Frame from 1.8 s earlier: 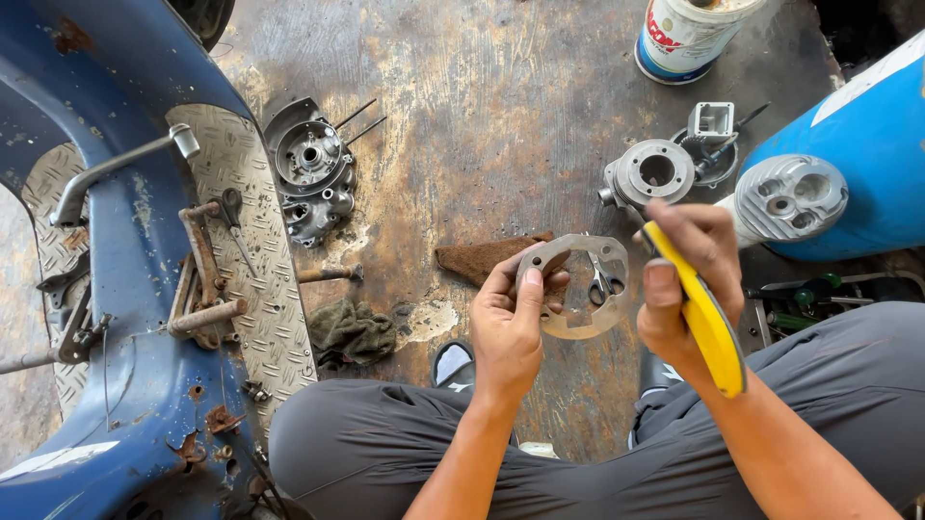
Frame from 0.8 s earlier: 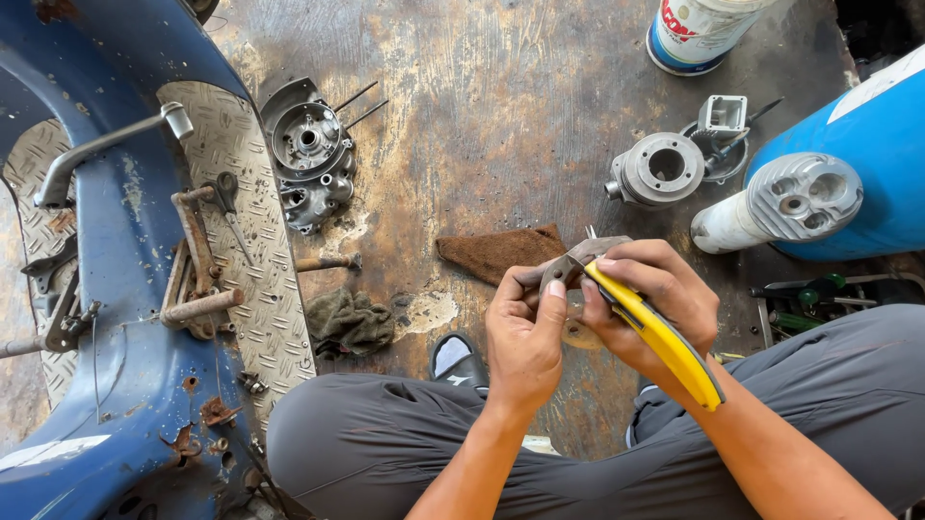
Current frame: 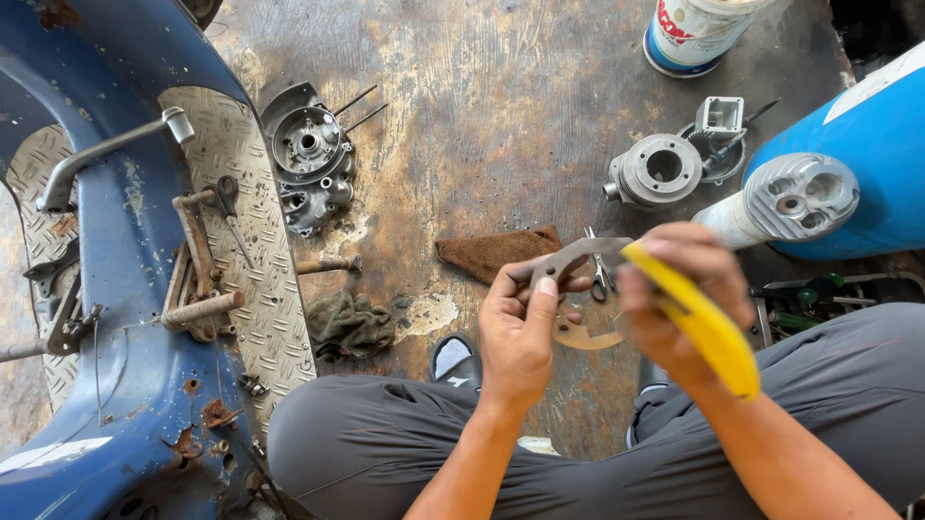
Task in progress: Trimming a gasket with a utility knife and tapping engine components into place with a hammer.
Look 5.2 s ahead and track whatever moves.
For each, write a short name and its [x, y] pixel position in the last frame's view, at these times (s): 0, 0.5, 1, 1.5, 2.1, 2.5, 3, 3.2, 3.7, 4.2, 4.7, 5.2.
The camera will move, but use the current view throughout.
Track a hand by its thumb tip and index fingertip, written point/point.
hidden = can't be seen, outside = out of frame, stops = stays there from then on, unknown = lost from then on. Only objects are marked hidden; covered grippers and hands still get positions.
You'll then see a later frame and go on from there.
yellow utility knife: [699, 315] [701, 294] [670, 344] [639, 331] [644, 325] [672, 309] [694, 283] [686, 298] [642, 333] [642, 336] [634, 342] [640, 347]
left hand: [549, 277]/[558, 261] [555, 265]/[550, 270] [536, 266]/[544, 279] [526, 266]/[533, 282] [529, 266]/[536, 282] [527, 269]/[536, 282] [514, 266]/[555, 257] [549, 281]/[559, 254] [555, 283]/[563, 256] [556, 285]/[563, 258] [551, 286]/[558, 262] [553, 290]/[559, 267]
right hand: [629, 261]/[644, 249] [618, 246]/[632, 221] [619, 303]/[614, 259] [581, 305]/[594, 286] [586, 297]/[599, 279] [610, 279]/[626, 265] [642, 244]/[651, 232] [631, 259]/[648, 240] [577, 296]/[595, 276] [577, 298]/[597, 279] [568, 296]/[578, 279] [572, 297]/[583, 280]

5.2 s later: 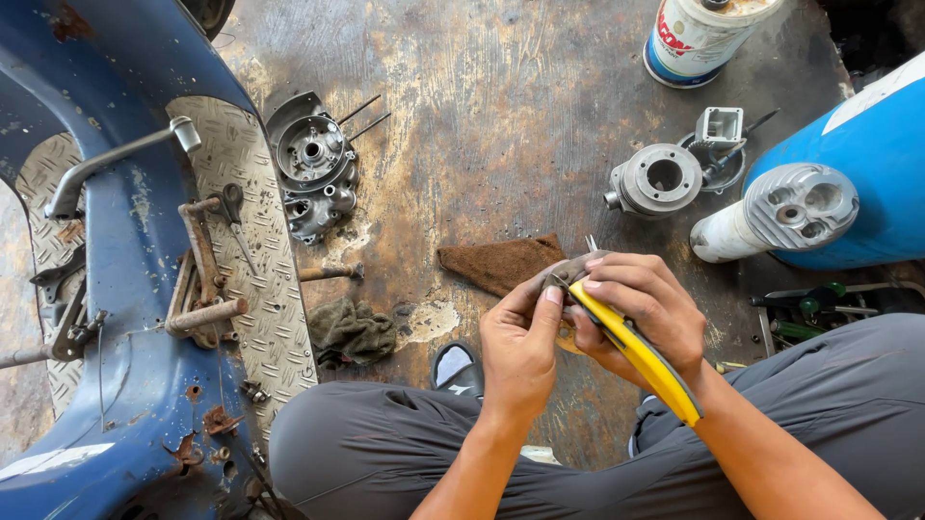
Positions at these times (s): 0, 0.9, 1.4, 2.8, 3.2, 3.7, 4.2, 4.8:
grey ring gasket: [588, 300] [590, 299] [591, 299] [608, 277] [609, 280] [609, 289] [604, 299] [604, 301]
yellow utility knife: [640, 348] [637, 349] [640, 346] [648, 346] [653, 347] [656, 344] stops
right hand: [573, 299]/[583, 282] [571, 295]/[582, 283] [571, 296]/[586, 282] [586, 288]/[598, 277] [582, 293]/[599, 278] [581, 296]/[600, 277] [589, 286]/[602, 274] [594, 286]/[603, 278]

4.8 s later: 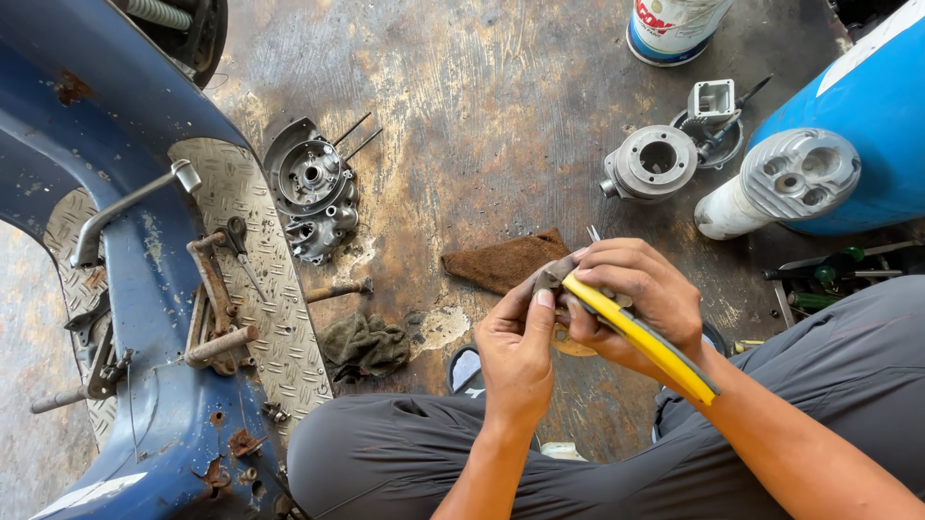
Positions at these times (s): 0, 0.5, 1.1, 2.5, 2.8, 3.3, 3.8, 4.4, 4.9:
grey ring gasket: [584, 298] [576, 302] [573, 307] [596, 279] [594, 278] [586, 255] [585, 259] [578, 257] [569, 243]
yellow utility knife: [640, 335] [679, 273] [696, 261] [743, 252] [742, 249] [720, 353] [669, 349] [670, 376] [655, 354]
left hand: [549, 295]/[557, 268] [535, 285]/[541, 265] [489, 264]/[526, 258] [520, 299]/[543, 301] [528, 305]/[543, 293] [549, 303]/[545, 284] [551, 313]/[546, 302] [537, 300]/[539, 287] [538, 304]/[542, 295]
right hand: [570, 284]/[576, 276] [625, 227]/[620, 197] [600, 257]/[608, 214] [644, 232]/[659, 191] [642, 231]/[658, 188] [639, 299]/[630, 278] [587, 315]/[608, 290] [590, 317]/[616, 309] [574, 307]/[597, 294]

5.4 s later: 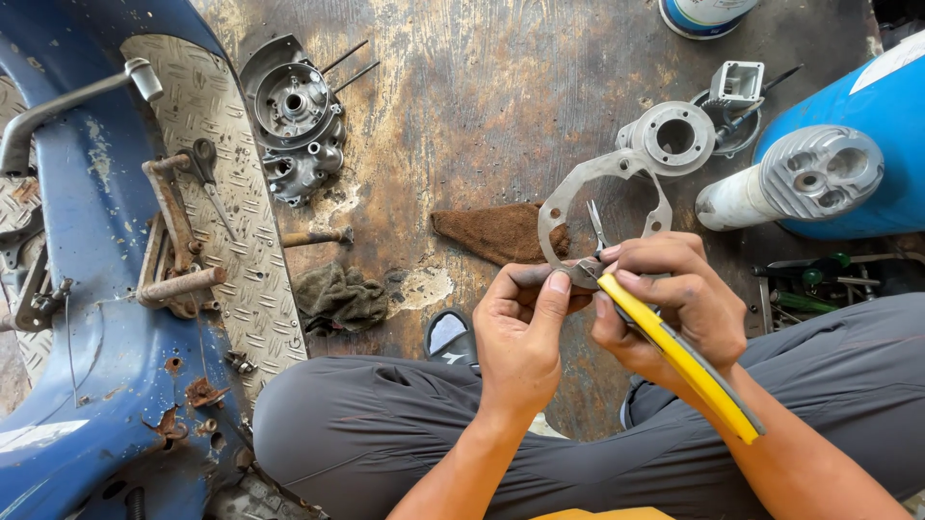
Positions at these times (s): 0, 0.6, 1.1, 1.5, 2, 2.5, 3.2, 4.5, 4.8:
yellow utility knife: [679, 352] [681, 355] [680, 357] [682, 355] [676, 362] [683, 358] [691, 353] [695, 358] [696, 364]

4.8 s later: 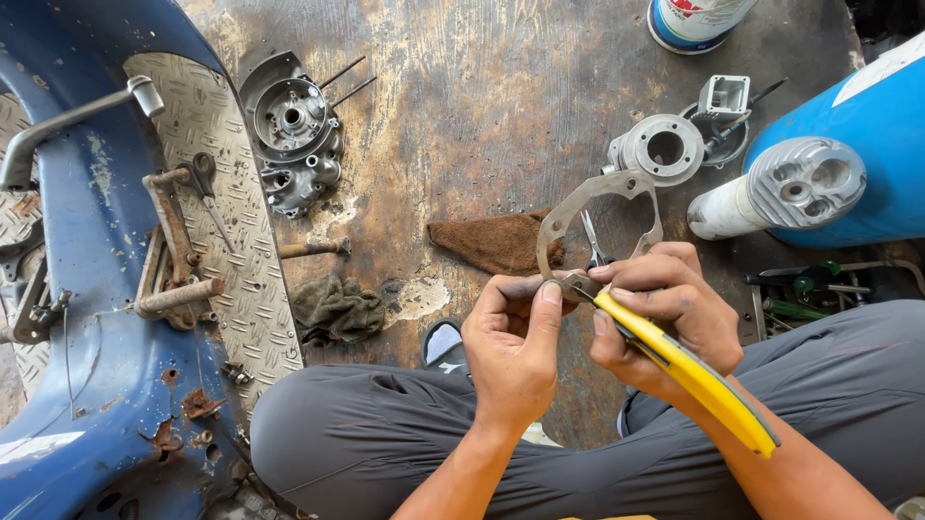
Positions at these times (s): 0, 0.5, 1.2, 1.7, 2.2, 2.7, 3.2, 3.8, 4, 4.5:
grey ring gasket: [600, 235] [599, 234] [600, 240] [605, 241] [619, 257] [624, 258] stops
yellow utility knife: [688, 367] [695, 359] [693, 361] [723, 354] [739, 290] [754, 289] [759, 292] [762, 288] [760, 292] [757, 297]
left hand: [556, 296]/[552, 290] [558, 295]/[553, 289] [555, 295]/[553, 289] [557, 294]/[555, 286] [573, 291]/[562, 272] [577, 273]/[576, 271] [589, 287]/[587, 288] [578, 297]/[583, 283] [576, 293]/[578, 283] [573, 288]/[577, 278]
right hand: [597, 308]/[624, 308] [602, 304]/[634, 299] [595, 314]/[622, 307] [612, 320]/[643, 304] [663, 230]/[688, 200] [684, 222]/[700, 199] [687, 224]/[702, 196] [680, 223]/[699, 193] [682, 225]/[701, 195] [684, 229]/[703, 201]

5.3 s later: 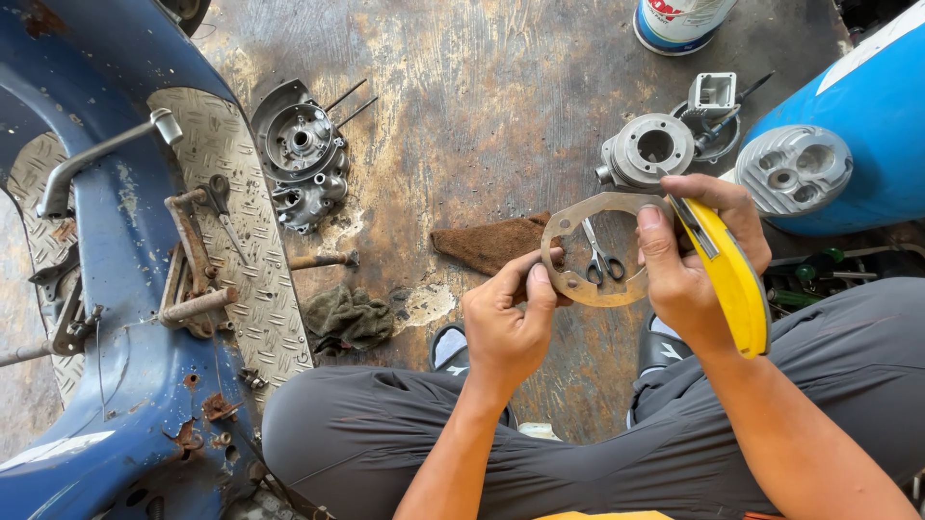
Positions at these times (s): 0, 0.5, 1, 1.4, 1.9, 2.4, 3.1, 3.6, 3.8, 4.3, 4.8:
grey ring gasket: [601, 248] [559, 210] [546, 206] [546, 206] [545, 207] [544, 209] [547, 208] [548, 208] [548, 208] [548, 209] [545, 202]
yellow utility knife: [726, 272] [705, 324] [645, 334] [646, 333] [644, 330] [645, 328] [646, 331] [648, 332] [650, 331] [647, 326] [756, 301]
left hand: [547, 274]/[555, 251] [532, 266]/[529, 262] [532, 263]/[528, 268] [531, 265]/[528, 270] [530, 265]/[529, 270] [531, 265]/[531, 268] [530, 266]/[529, 269] [529, 266]/[528, 269] [529, 266]/[528, 270] [531, 266]/[530, 271] [521, 267]/[518, 261]
right hand: [649, 214]/[672, 187] [627, 280]/[640, 243] [567, 276]/[581, 264] [565, 277]/[576, 267] [567, 275]/[577, 268] [565, 274]/[578, 265] [563, 279]/[576, 270] [566, 280]/[578, 272] [564, 282]/[580, 272] [566, 275]/[580, 263] [696, 235]/[733, 223]

